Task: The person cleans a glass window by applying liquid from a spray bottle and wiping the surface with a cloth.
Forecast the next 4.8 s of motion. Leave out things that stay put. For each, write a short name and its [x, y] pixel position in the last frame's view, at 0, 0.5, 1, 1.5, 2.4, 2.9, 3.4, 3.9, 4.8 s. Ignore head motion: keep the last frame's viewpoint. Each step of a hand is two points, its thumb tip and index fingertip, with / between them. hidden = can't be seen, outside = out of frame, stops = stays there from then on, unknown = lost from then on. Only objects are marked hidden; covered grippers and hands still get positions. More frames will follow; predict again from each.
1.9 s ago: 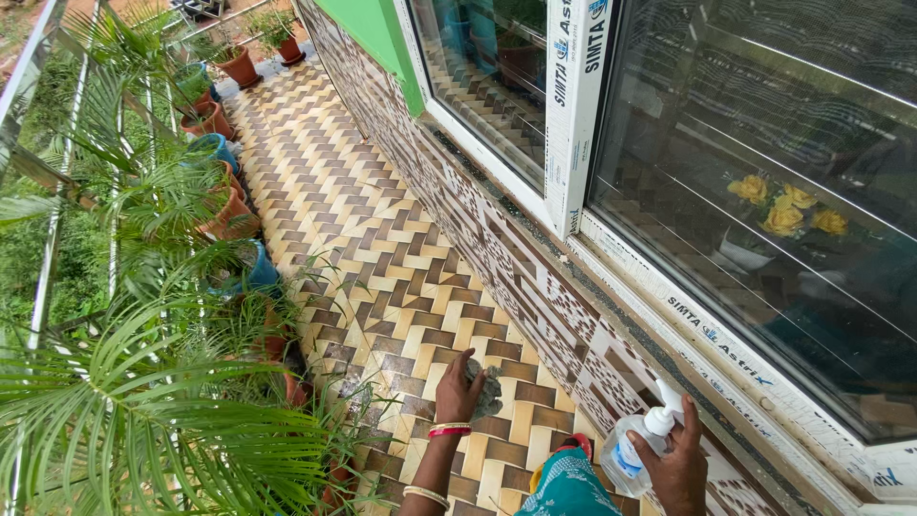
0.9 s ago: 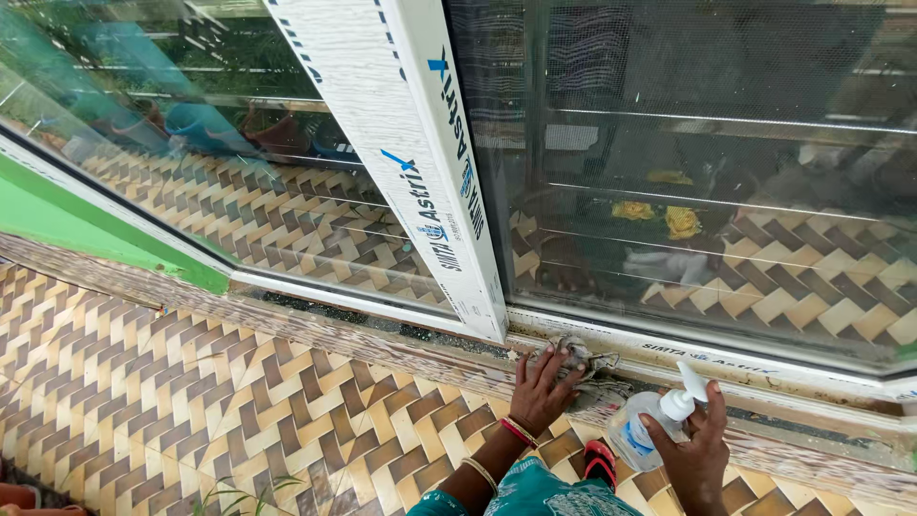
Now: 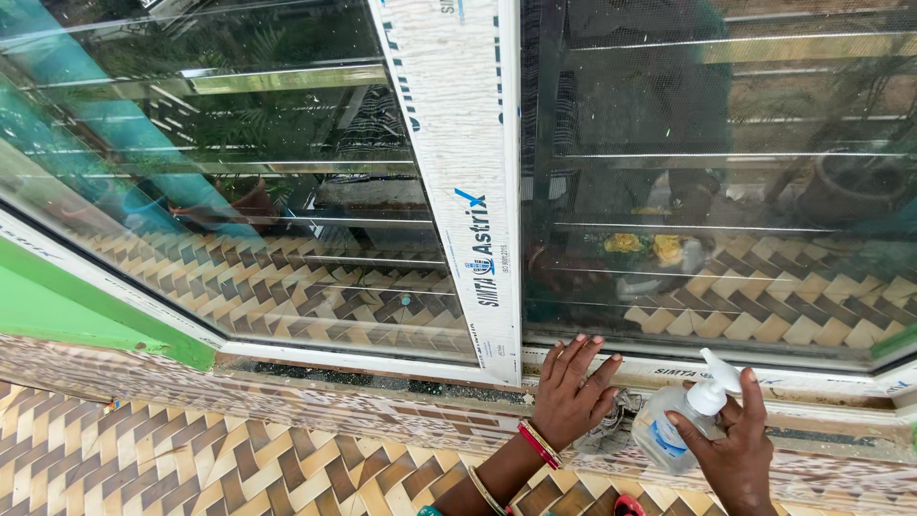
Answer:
clear pump bottle with white top: [676, 426] [666, 263] [675, 181] [713, 157] [787, 188] [695, 214] [795, 227] [892, 224] outside
left hand: [616, 388]/[617, 358] [591, 341]/[566, 285] [604, 315]/[616, 275] [616, 326]/[619, 276] [615, 322]/[617, 278] [618, 323]/[620, 277] [617, 327]/[619, 279] [616, 331]/[618, 277] [626, 326]/[620, 272]
right hand: [673, 417]/[744, 374] [645, 268]/[727, 114] [636, 175]/outside [659, 149]/outside [739, 167]/outside [661, 207]/[670, 51] [751, 199]/[856, 16] [850, 192]/outside outside

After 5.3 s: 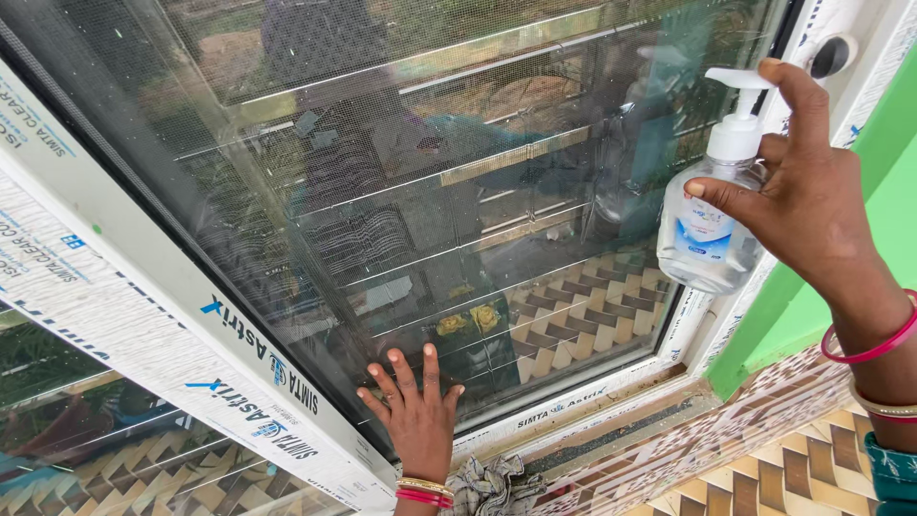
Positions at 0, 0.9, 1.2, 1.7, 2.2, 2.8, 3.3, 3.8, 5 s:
clear pump bottle with white top: [714, 218] [643, 320] [598, 333] [509, 358] [462, 384] [545, 409] [615, 397] [630, 411] [664, 397]
left hand: [463, 390]/[428, 348] [458, 393]/[428, 355] [450, 405]/[430, 372] [440, 417]/[424, 385] [439, 430]/[423, 391] [445, 427]/[425, 392] [452, 422]/[427, 391] [456, 417]/[430, 387] [666, 409]/[651, 366]
right hand: [695, 189]/[774, 75] [620, 311]/[655, 224] [569, 333]/[592, 250] [470, 377]/[468, 296] [423, 410]/[408, 335] [514, 422]/[517, 350] [590, 387]/[617, 326] [610, 397]/[635, 340] [669, 399]/[676, 365]

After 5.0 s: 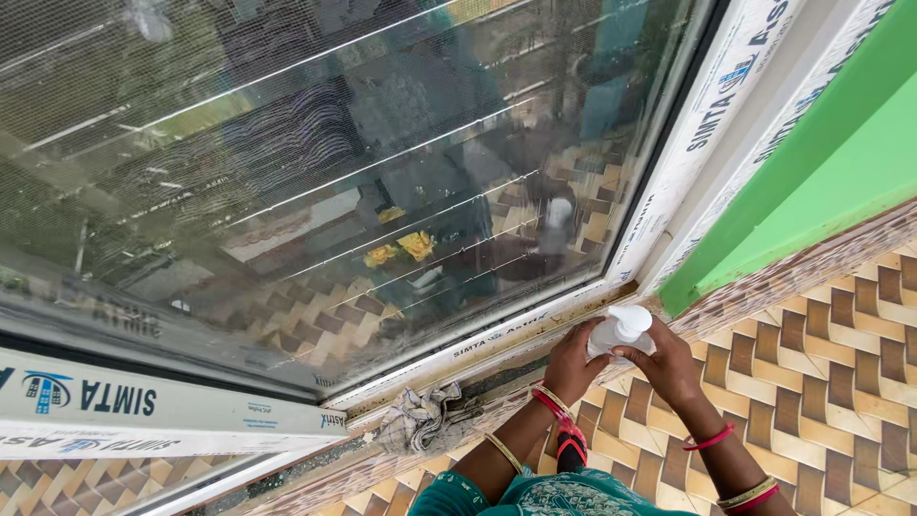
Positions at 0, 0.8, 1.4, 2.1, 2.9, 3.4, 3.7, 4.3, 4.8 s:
clear pump bottle with white top: [616, 338] [660, 311] [664, 302] [627, 359] stops
grey-white checked cloth: [423, 420] [423, 420] [423, 420] [423, 420] [343, 347] [235, 283] [260, 320] [136, 256] [7, 252]
left hand: [611, 360]/[600, 315] [633, 343]/[623, 297] [646, 355]/[629, 298] [508, 412]/[499, 387] [338, 410]/[309, 413] [222, 344]/[138, 319] [232, 361]/[177, 330] [50, 344]/outside outside
right hand: [615, 350]/[628, 313] [643, 337]/[679, 307] [645, 327]/[688, 298] [604, 372]/[624, 356] [382, 382]/[350, 377] [239, 321]/[194, 296] [246, 355]/[189, 341] [71, 301]/outside outside

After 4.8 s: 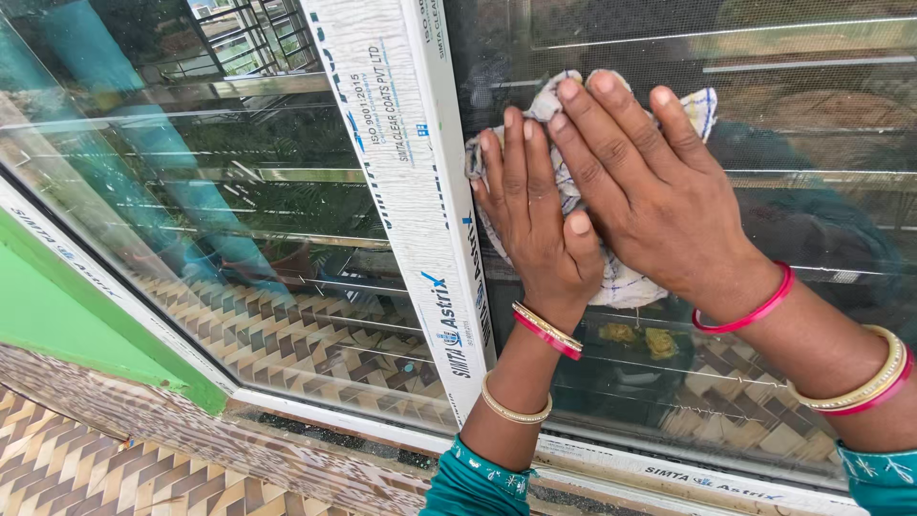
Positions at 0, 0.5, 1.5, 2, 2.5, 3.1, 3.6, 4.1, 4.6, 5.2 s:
grey-white checked cloth: [587, 179] [606, 207] [617, 291] [698, 274] [769, 215] [879, 218] outside outside outside outside
left hand: [572, 212]/[530, 136] [622, 274]/[550, 165] [658, 359]/[599, 263] [745, 368]/[708, 257] [820, 308]/[786, 191] outside outside outside outside outside
right hand: [588, 197]/[570, 126] [595, 222]/[586, 150] [631, 302]/[624, 248] [713, 303]/[737, 247] [814, 247]/[854, 179] outside outside outside outside outside

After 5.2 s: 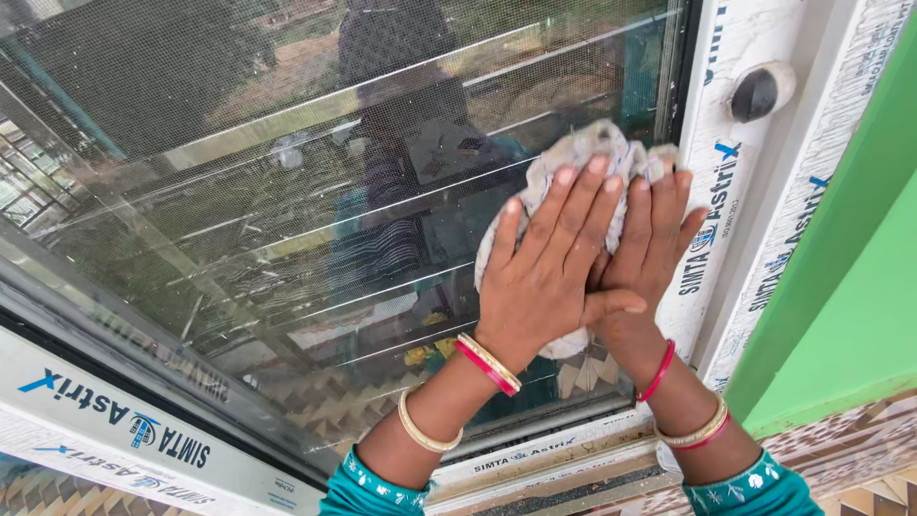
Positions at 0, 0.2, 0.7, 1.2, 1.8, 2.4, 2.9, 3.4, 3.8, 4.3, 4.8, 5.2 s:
grey-white checked cloth: [580, 208] [577, 155] [577, 155] [579, 238] [535, 280] [475, 312] [447, 371] [362, 294] [386, 364] [360, 390] [236, 339] [245, 350]
left hand: [652, 301]/[609, 178] [658, 261]/[606, 129] [663, 259]/[609, 130] [648, 319]/[611, 209] [593, 353]/[540, 258] [521, 369]/[455, 302] [486, 411]/[422, 360] [404, 371]/[324, 298] [434, 405]/[354, 362] [414, 427]/[334, 386] [294, 398]/[196, 340] [295, 401]/[202, 341]
right hand: [607, 235]/[645, 180] [612, 199]/[653, 133] [610, 191]/[655, 137] [601, 248]/[643, 207] [550, 301]/[592, 246] [486, 328]/[492, 275] [463, 379]/[450, 339] [388, 314]/[369, 261] [407, 371]/[377, 344] [373, 395]/[333, 369] [269, 342]/[213, 307] [275, 350]/[222, 314]

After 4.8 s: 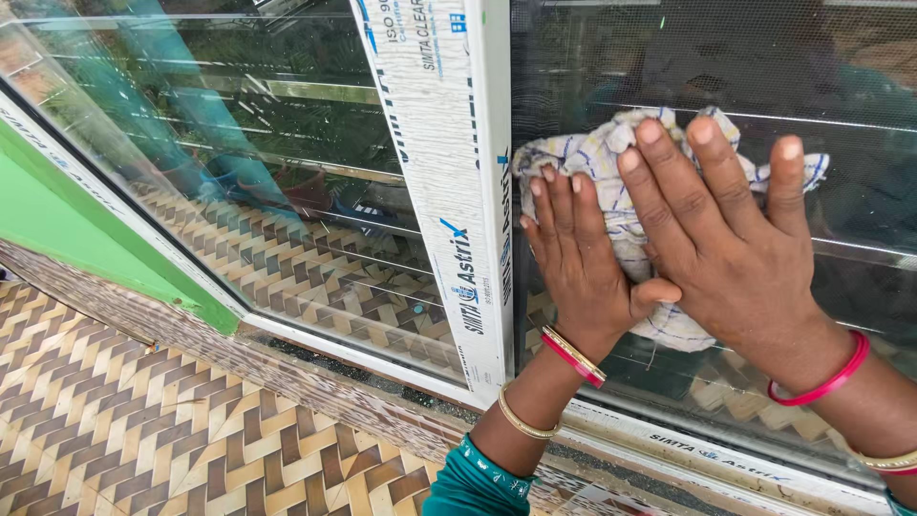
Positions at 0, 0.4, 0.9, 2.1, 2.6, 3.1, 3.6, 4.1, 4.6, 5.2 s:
grey-white checked cloth: [630, 208] [620, 223] [591, 284] [591, 332] [621, 258] [605, 329] [646, 346] [747, 253] [702, 379] [855, 307]
left hand: [668, 298]/[576, 188] [654, 300]/[572, 193] [627, 354]/[553, 266] [623, 369]/[563, 313] [642, 335]/[567, 239] [632, 375]/[572, 313] [660, 407]/[612, 336] [755, 337]/[688, 227] [709, 433]/[676, 371] [876, 397]/[837, 280]
right hand: [654, 228]/[639, 164] [640, 238]/[628, 176] [604, 307]/[592, 256] [613, 351]/[582, 315] [625, 287]/[611, 225] [627, 346]/[600, 308] [661, 375]/[650, 336] [774, 282]/[765, 230] [722, 406]/[720, 376] [878, 339]/[901, 293]

